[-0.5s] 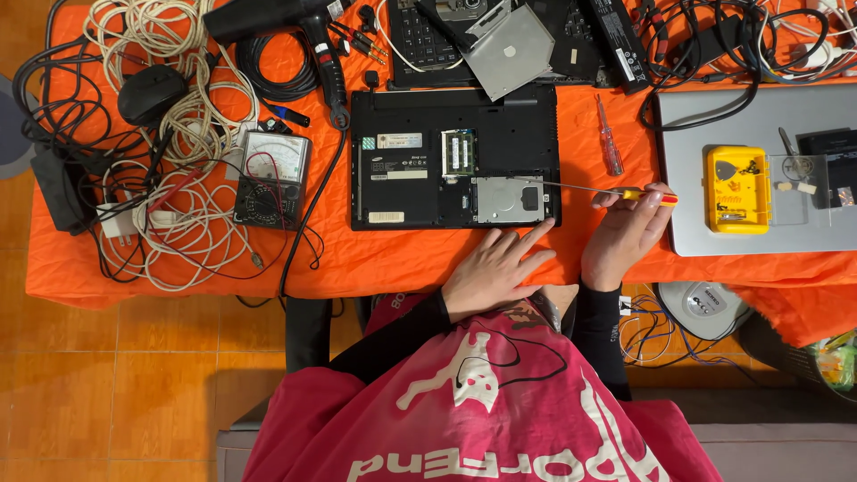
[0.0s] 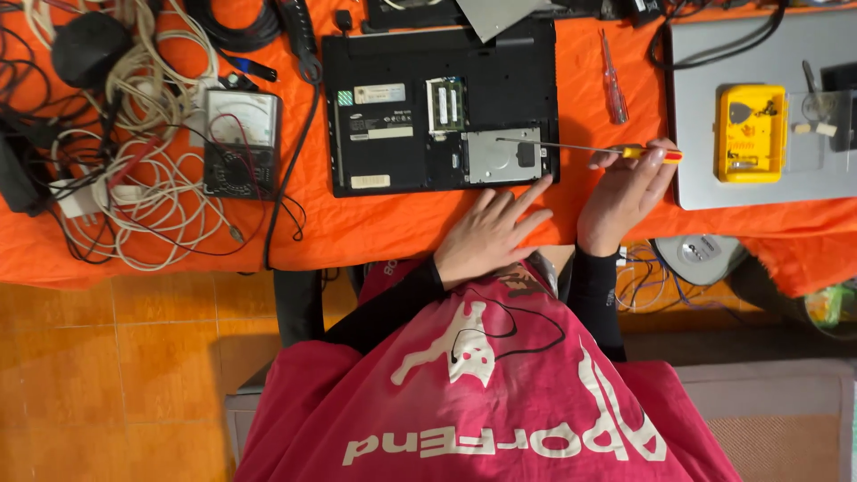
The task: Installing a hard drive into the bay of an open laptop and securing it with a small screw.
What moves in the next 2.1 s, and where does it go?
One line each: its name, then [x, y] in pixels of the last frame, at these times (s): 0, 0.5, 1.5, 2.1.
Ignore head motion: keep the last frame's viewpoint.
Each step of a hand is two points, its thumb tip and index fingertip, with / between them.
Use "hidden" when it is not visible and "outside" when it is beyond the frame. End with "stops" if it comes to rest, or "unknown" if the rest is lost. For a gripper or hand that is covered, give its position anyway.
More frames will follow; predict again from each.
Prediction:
yellow and red handled screwdriver: [624, 151] [597, 144] [576, 147] [576, 148]
right hand: [662, 157]/[650, 142] [630, 149]/[618, 139] [601, 149]/[592, 141] [601, 153]/[593, 144]

